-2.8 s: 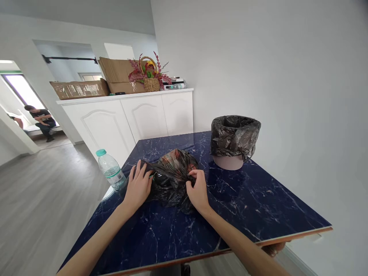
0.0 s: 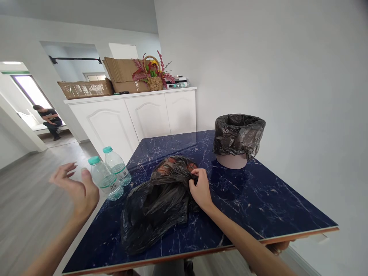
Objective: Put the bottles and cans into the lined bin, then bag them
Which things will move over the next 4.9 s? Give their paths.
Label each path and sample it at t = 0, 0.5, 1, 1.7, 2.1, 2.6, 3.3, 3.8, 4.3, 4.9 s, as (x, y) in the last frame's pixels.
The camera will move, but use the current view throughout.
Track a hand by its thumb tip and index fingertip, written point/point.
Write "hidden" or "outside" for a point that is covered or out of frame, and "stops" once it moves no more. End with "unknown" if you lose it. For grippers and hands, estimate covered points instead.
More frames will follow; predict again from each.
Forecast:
loose black plastic bag: (159, 202) (169, 196) (167, 186) (173, 183) (175, 186) (165, 188) (165, 188) (165, 188) (166, 184) (161, 180)
orange soda can: hidden hidden hidden (169, 172) (171, 173) (145, 184) (109, 198) (110, 198) (105, 203) (105, 203)
orange soda can: hidden hidden hidden hidden hidden hidden hidden hidden (191, 171) (183, 175)
left hand: (92, 171)/(77, 165) (161, 188)/(167, 184) (166, 174)/(164, 172) (172, 173)/(165, 170) (172, 178)/(164, 166) unknown
right hand: (194, 180)/(192, 176) (194, 175)/(193, 171) (178, 188)/(172, 183) (187, 179)/(191, 176) (189, 179)/(191, 174) (190, 179)/(192, 173) (191, 180)/(191, 173) (192, 180)/(191, 173) (191, 179)/(194, 167) (192, 184)/(189, 168)

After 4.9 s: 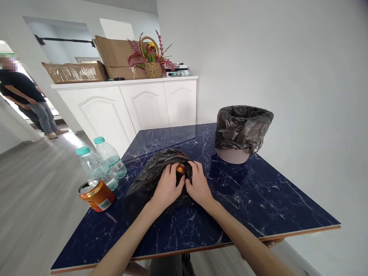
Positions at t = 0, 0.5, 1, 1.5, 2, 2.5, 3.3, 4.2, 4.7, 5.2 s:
loose black plastic bag: (157, 175) (155, 174) (179, 193) (173, 190) (170, 191) (170, 193) (188, 215) (271, 237) outside (201, 222)
orange soda can: (181, 169) (177, 170) (156, 178) (127, 173) (124, 177) (122, 172) stops
left hand: (182, 176)/(181, 164) (179, 173)/(174, 172) (152, 189)/(139, 165) (125, 176)/(121, 167) (126, 174)/(126, 168) (156, 189)/(152, 178) (129, 224)/(134, 196) (173, 227)/(175, 219) (206, 223)/(220, 209) (158, 186)/(156, 185)
right hand: (190, 178)/(187, 162) (190, 177)/(188, 163) (199, 174)/(200, 162) (197, 174)/(199, 163) (197, 175)/(197, 164) (195, 176)/(196, 164) (236, 192)/(238, 164) (285, 173)/(279, 186) unknown

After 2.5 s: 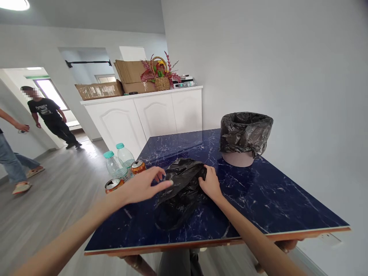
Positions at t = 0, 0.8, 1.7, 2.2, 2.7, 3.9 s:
loose black plastic bag: (179, 192) (195, 203) (269, 227) (276, 254) (207, 211) (191, 202)
left hand: (169, 184)/(165, 176) (154, 201)/(155, 184) (184, 208)/(185, 207) (209, 207)/(223, 202) (171, 182)/(168, 182) (155, 187)/(152, 186)
right hand: (202, 177)/(203, 166) (238, 188)/(239, 164) (279, 170)/(275, 183) unknown

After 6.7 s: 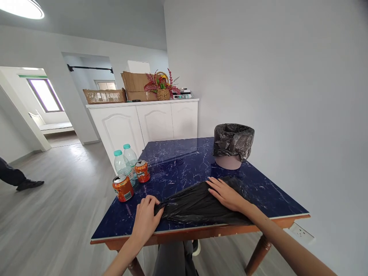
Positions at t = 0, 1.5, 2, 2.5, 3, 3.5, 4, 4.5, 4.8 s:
loose black plastic bag: (202, 205) (209, 195) (213, 197) (205, 205) (216, 210) (217, 205) (216, 203) (211, 205) (213, 205)
left hand: (160, 205)/(159, 206) (204, 208)/(208, 192) (183, 205)/(187, 194) (183, 221)/(184, 198) (194, 208)/(193, 210) (218, 216)/(223, 203) (215, 217)/(222, 200) (187, 200)/(192, 195) (182, 195)/(187, 199)
right hand: (209, 192)/(205, 182) (197, 195)/(194, 181) (191, 216)/(190, 194) (205, 232)/(188, 225) (237, 201)/(228, 197) (233, 194)/(225, 193) (207, 211)/(205, 193) (209, 219)/(207, 202) (207, 234)/(204, 229)

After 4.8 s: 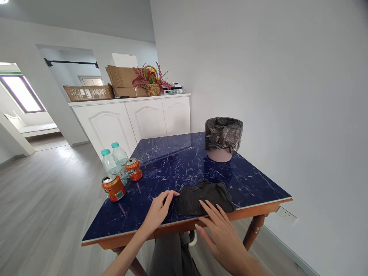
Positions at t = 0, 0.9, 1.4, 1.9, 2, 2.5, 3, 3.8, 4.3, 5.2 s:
loose black plastic bag: (204, 199) (230, 175) (241, 170) stops
left hand: (173, 192)/(179, 195) (172, 192)/(177, 198) (173, 193)/(177, 198) (176, 190)/(177, 190) (178, 187)/(177, 183) (172, 170)/(172, 165) stops
right hand: (198, 227)/(196, 222) (227, 186)/(224, 180) (239, 171)/(243, 164) (221, 177)/(221, 167) (209, 180)/(207, 170) (189, 169)/(188, 164) (190, 170)/(188, 165) (190, 170)/(188, 165) (190, 170)/(187, 166) (191, 172)/(187, 168)

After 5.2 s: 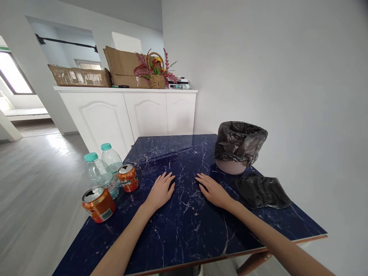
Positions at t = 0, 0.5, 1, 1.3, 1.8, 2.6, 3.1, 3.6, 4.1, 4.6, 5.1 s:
clear bottle with teal cap: (101, 176) (101, 176) (101, 176) (101, 176) (101, 176) (101, 176) (101, 176) (92, 168) (112, 75) (189, 149) (182, 160)
small bin with black liner: (238, 146) (237, 147) (232, 148) (208, 164) (196, 183) (201, 185) stops
left hand: (175, 184)/(176, 177) (174, 184)/(175, 177) (174, 185)/(175, 177) (170, 183)/(173, 177) (169, 184)/(174, 179) (153, 228)/(157, 213) (105, 155)/(82, 147) (88, 149)/(67, 142) unknown
right hand: (200, 186)/(194, 179) (227, 138)/(227, 125) (225, 137)/(233, 140) (210, 162)/(221, 167) (225, 201)/(233, 154) (241, 212)/(238, 216) (243, 212)/(239, 215) unknown

